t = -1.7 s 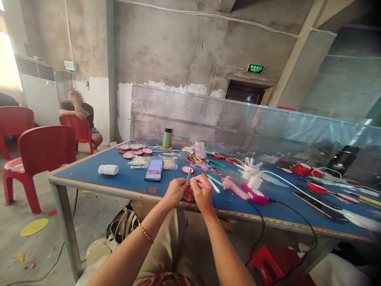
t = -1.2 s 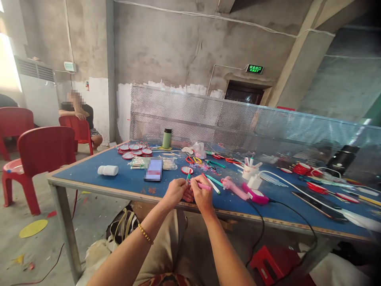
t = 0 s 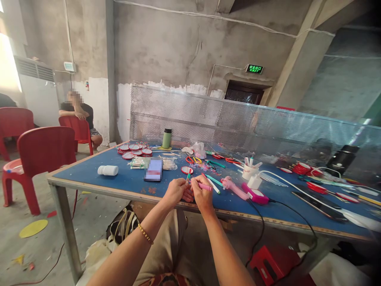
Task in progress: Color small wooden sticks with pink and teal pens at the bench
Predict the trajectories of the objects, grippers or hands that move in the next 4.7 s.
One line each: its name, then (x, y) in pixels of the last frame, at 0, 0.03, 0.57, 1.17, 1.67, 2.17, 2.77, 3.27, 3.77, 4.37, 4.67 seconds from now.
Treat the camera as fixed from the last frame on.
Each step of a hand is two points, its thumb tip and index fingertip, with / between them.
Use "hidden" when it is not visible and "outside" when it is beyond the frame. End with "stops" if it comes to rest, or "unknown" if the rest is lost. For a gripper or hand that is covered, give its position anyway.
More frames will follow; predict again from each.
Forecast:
pink pen: (203, 186) (203, 186) (203, 186) (201, 186) (203, 186) (202, 186) (204, 187) (211, 183) (209, 182) stops
left hand: (193, 183)/(190, 190) (193, 183)/(190, 190) (193, 183)/(190, 190) (192, 183)/(189, 190) (192, 183)/(189, 190) (192, 184)/(190, 190) (194, 182)/(191, 189) (191, 180)/(190, 186) (191, 180)/(192, 186) (192, 182)/(191, 185) (189, 181)/(188, 183)
right hand: (194, 179)/(193, 186) (193, 179)/(193, 186) (193, 179)/(193, 186) (192, 179)/(192, 186) (193, 179)/(192, 185) (194, 179)/(193, 186) (195, 178)/(194, 185) (199, 176)/(198, 181) (196, 176)/(197, 183) (195, 176)/(195, 182) (196, 173)/(195, 176)

